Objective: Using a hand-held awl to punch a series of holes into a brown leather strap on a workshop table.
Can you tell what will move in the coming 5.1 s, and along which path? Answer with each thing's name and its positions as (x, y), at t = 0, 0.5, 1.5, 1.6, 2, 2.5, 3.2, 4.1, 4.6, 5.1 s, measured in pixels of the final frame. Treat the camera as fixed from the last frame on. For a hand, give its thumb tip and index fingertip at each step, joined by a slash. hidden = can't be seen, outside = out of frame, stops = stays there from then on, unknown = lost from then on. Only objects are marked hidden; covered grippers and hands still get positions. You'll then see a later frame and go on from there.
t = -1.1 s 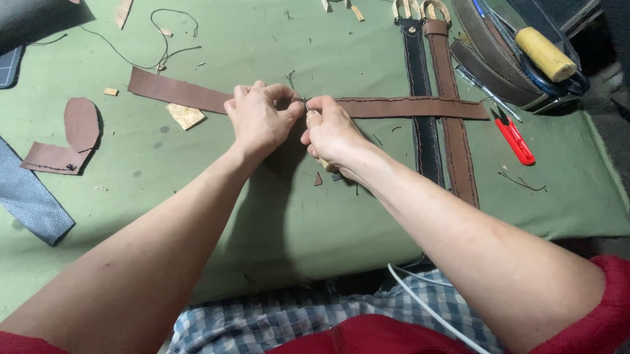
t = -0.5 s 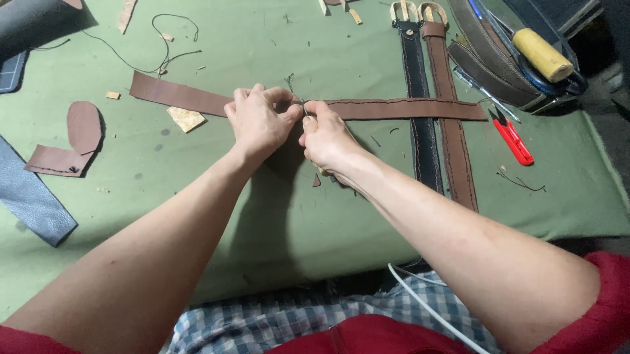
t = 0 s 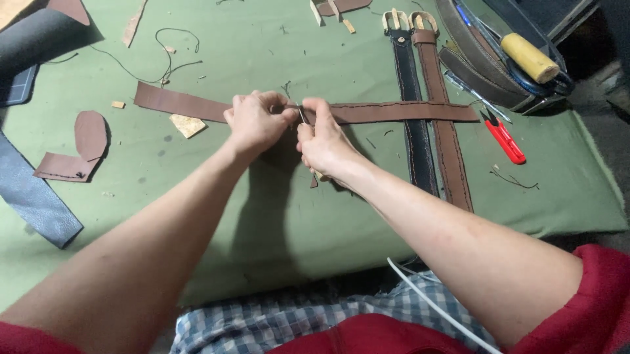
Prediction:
left hand: (293, 113)/(291, 110) (286, 103)/(301, 105) (286, 95)/(286, 98) (283, 98)/(289, 97) (279, 95)/(279, 97) (302, 90)/(300, 91) (284, 95)/(264, 103) (277, 90)/(290, 102) (285, 87)/(273, 101) (283, 84)/(285, 77)
right hand: (305, 124)/(307, 105) (311, 131)/(311, 97) (310, 131)/(311, 97) (310, 130)/(310, 97) (309, 131)/(311, 97) (307, 133)/(312, 99) (306, 133)/(308, 99) (306, 131)/(308, 97) (308, 132)/(309, 98) (307, 132)/(318, 91)

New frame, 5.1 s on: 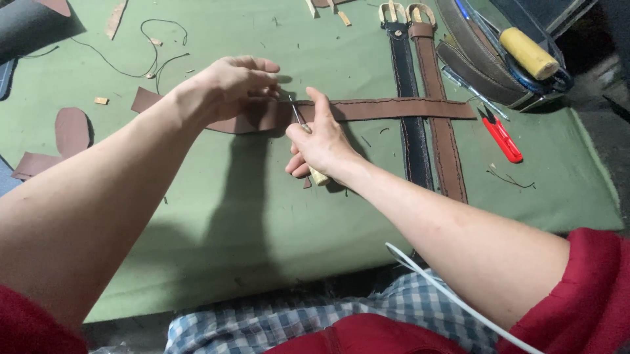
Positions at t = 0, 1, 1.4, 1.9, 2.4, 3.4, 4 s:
wooden-handled awl: (309, 147) (309, 150) (310, 151) (306, 154) (314, 141) (324, 137) (361, 94)
dark stitching thread: (281, 92) (290, 100) (293, 100) (293, 103) (292, 103) (287, 102) (301, 133)
left hand: (274, 80)/(277, 73) (292, 109)/(286, 105) (290, 109)/(287, 106) (285, 109)/(287, 105) (280, 106)/(283, 101) (278, 100)/(281, 109) (281, 103)/(282, 110)
right hand: (299, 133)/(311, 89) (294, 129)/(297, 108) (297, 130)/(303, 109) (298, 128)/(301, 113) (301, 115)/(292, 110) (311, 116)/(290, 115) (353, 96)/(351, 85)

